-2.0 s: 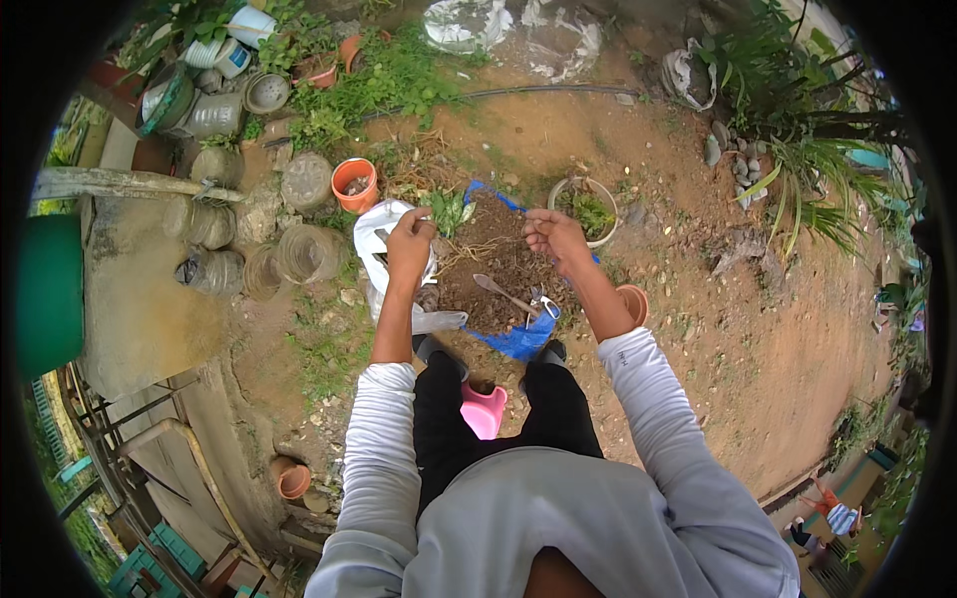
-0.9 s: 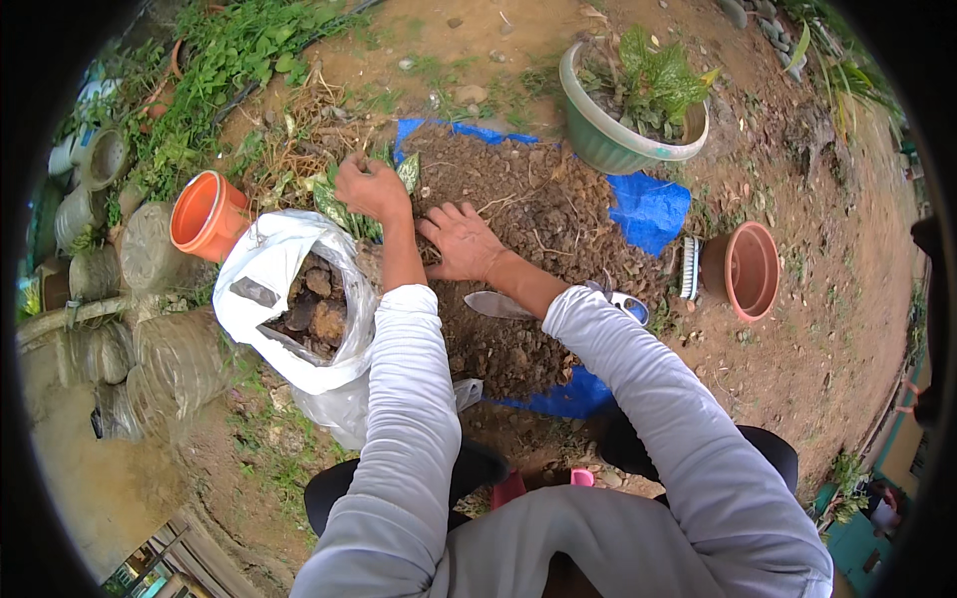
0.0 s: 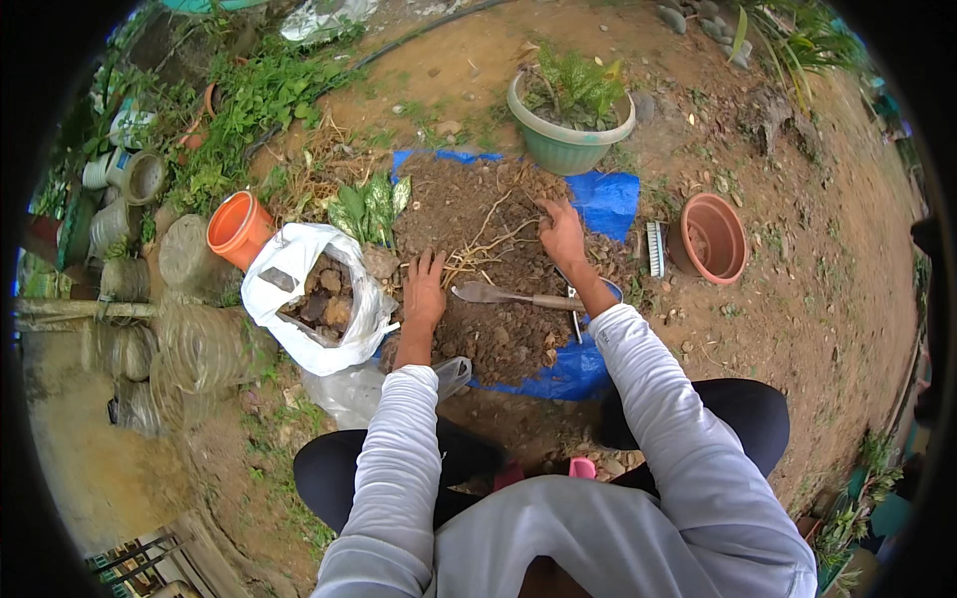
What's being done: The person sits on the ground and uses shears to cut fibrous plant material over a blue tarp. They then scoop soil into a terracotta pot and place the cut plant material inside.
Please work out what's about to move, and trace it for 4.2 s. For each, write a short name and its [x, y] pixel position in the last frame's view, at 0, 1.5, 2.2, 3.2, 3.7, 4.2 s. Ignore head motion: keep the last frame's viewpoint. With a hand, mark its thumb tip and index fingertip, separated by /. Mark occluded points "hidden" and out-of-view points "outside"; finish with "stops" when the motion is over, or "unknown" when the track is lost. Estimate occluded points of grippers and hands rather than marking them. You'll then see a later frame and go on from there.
bunch of dry fibrous roots: [481, 245] [452, 243] [462, 220] [435, 262] [447, 249] [442, 271]
left hand: [438, 289]/[439, 254] [447, 258]/[442, 246] [451, 231]/[454, 242] [436, 252]/[441, 254] [454, 250]/[451, 254] [422, 260]/[444, 266]
right hand: [538, 220]/[536, 200] [452, 235]/[459, 240] [466, 233]/[458, 229] [518, 225]/[519, 220] [466, 259]/[456, 257] [513, 288]/[517, 279]

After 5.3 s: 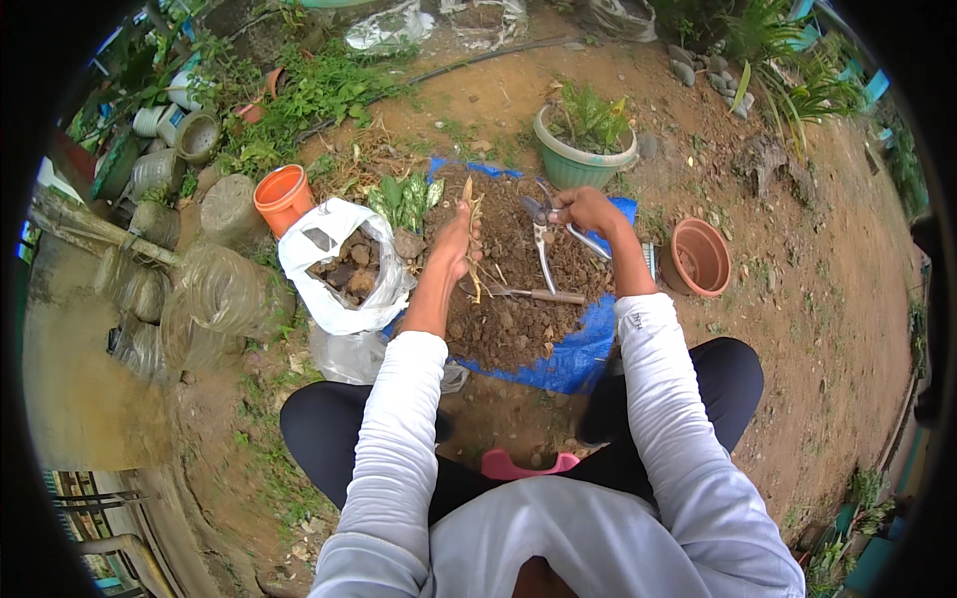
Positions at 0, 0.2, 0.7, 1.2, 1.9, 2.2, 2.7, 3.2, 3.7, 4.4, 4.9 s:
pruning shears: [550, 227] [506, 188] [487, 172] [494, 189] [531, 215] [524, 217] [534, 214] [546, 214] [567, 209] [531, 211] [529, 216]
bunch of dry fibrous roots: [471, 232] [472, 205] [479, 211] [494, 218] [440, 218] [461, 221] [466, 225] [469, 221] [409, 186] [467, 225] [462, 234]
left hand: [459, 199]/[476, 220] [457, 159]/[477, 179] [454, 168]/[478, 179] [464, 190]/[490, 192] [433, 188]/[437, 198] [473, 191]/[473, 200] [490, 203]/[485, 211] [488, 196]/[490, 204] [426, 162]/[425, 174] [488, 193]/[488, 201] [487, 204]/[484, 212]
right hand: [550, 222]/[558, 220] [510, 173]/[516, 178] [498, 205]/[510, 163] [491, 268]/[503, 178] [526, 251]/[517, 222] [518, 246]/[516, 206] [531, 241]/[526, 219] [530, 227]/[533, 224] [555, 233]/[546, 198] [521, 241]/[513, 197] [530, 242]/[521, 213]

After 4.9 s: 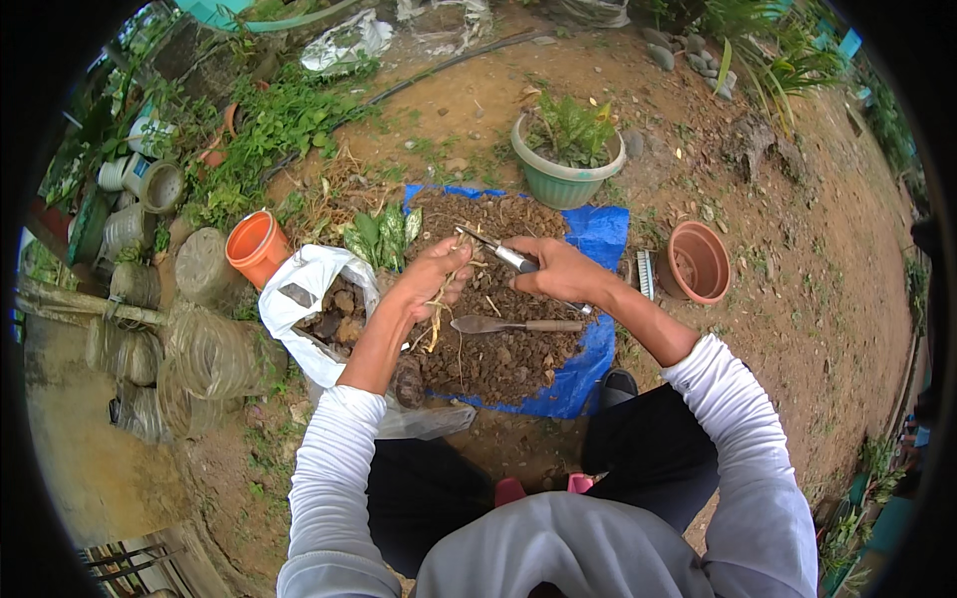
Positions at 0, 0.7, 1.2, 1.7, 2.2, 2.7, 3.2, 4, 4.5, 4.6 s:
bunch of dry fibrous roots: [446, 284] [454, 293] [457, 282] [456, 281] [458, 297] [457, 300] [449, 293] [454, 283] [453, 300] [450, 302]
left hand: [469, 247]/[467, 257] [484, 267]/[487, 270] [472, 243]/[474, 249] [469, 246]/[472, 253] [482, 260]/[485, 270] [487, 264]/[487, 276] [474, 257]/[473, 260] [470, 254]/[446, 224] [480, 266]/[468, 234] [478, 263]/[476, 244]
right hand: [520, 287]/[506, 251] [508, 294]/[507, 271] [504, 289]/[508, 265] [513, 296]/[507, 256] [518, 295]/[514, 264] [517, 299]/[513, 273] [516, 297]/[515, 259] [528, 287]/[519, 245] [516, 298]/[509, 264] [515, 297]/[509, 266]

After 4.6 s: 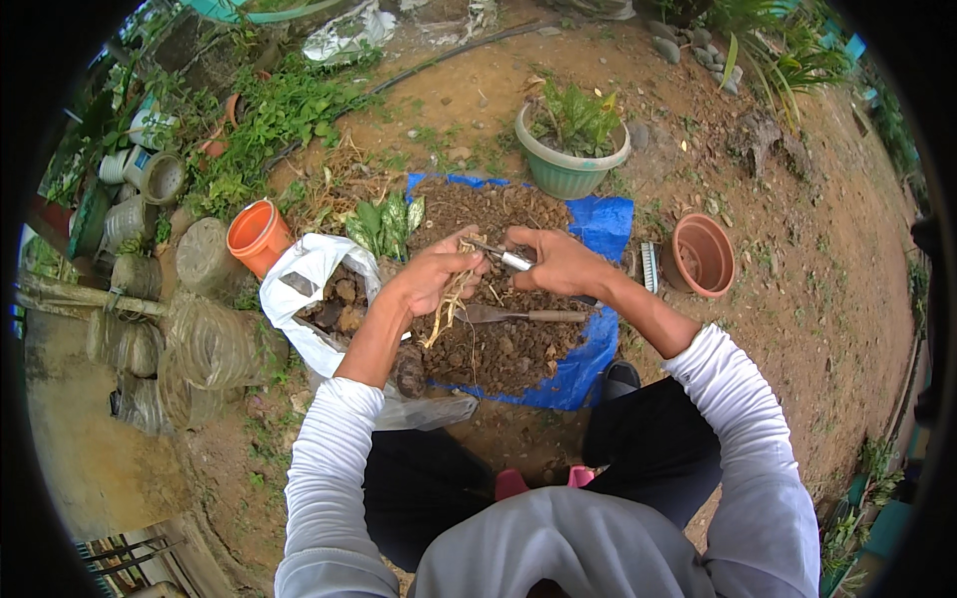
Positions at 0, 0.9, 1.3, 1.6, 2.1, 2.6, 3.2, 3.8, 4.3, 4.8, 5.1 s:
pruning shears: [513, 260] [514, 260] [507, 271] [523, 283] [519, 271] [506, 265] [511, 257] [516, 277] [504, 268] stops
bunch of dry fibrous roots: [452, 290] [449, 295] [449, 301] [462, 274] [468, 267] [453, 287] [451, 276] [465, 263] [457, 281] [457, 261] [462, 265]
left hand: [480, 251]/[478, 232] [486, 260]/[485, 270] [487, 270]/[483, 279] [487, 268]/[483, 275] [483, 255]/[474, 260] [485, 266]/[484, 269] [477, 250]/[476, 254] [478, 254]/[476, 255] [477, 259]/[478, 258] [474, 248]/[475, 257] [481, 255]/[482, 263]
right hand: [518, 286]/[512, 255] [517, 288]/[510, 256] [514, 294]/[512, 263] [503, 287]/[506, 275] [503, 276]/[507, 262] [508, 288]/[505, 252] [505, 281]/[509, 258] [496, 271]/[502, 264] [503, 291]/[504, 255] [502, 282]/[506, 259] [506, 283]/[510, 261]

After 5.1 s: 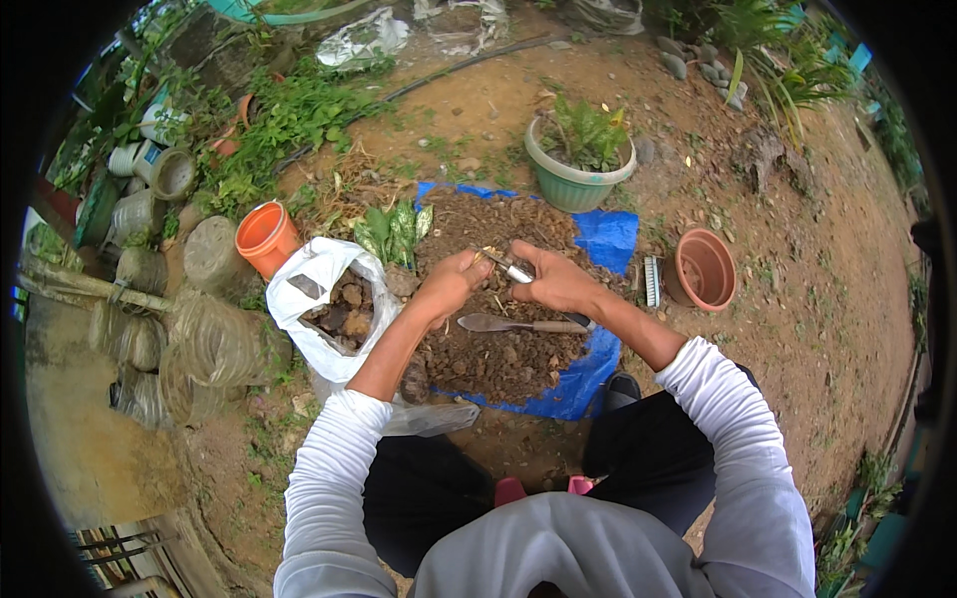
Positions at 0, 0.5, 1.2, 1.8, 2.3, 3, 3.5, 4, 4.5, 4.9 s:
pruning shears: [516, 272] [512, 280] [516, 288] [510, 284] [512, 278] [511, 288] [517, 283] [508, 287] [510, 281] [522, 293]
right hand: [513, 292]/[517, 271] [513, 300]/[517, 281] [503, 304]/[506, 276] [518, 306]/[516, 273] [516, 299]/[516, 271] [518, 307]/[516, 287] [508, 302]/[514, 280] [512, 311]/[516, 277] [508, 303]/[510, 273] [505, 301]/[507, 286]

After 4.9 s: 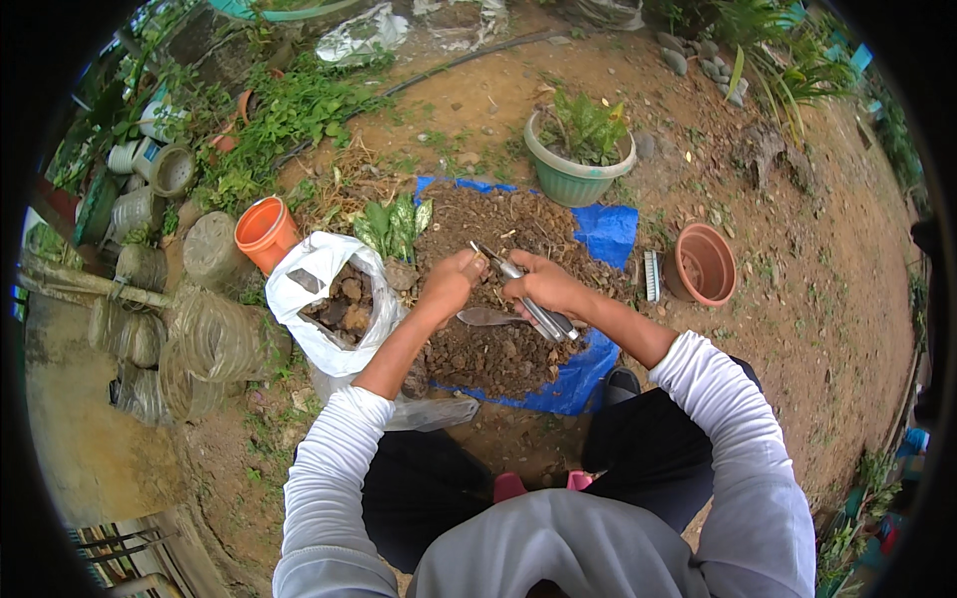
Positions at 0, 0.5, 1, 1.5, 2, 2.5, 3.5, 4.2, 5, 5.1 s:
right hand: [503, 294]/[505, 280] [501, 294]/[508, 280] [505, 298]/[510, 262] [510, 294]/[512, 255] [512, 294]/[514, 267] [504, 290]/[503, 272] [511, 298]/[515, 275] [507, 301]/[513, 268] [512, 296]/[516, 273] [515, 294]/[519, 276]

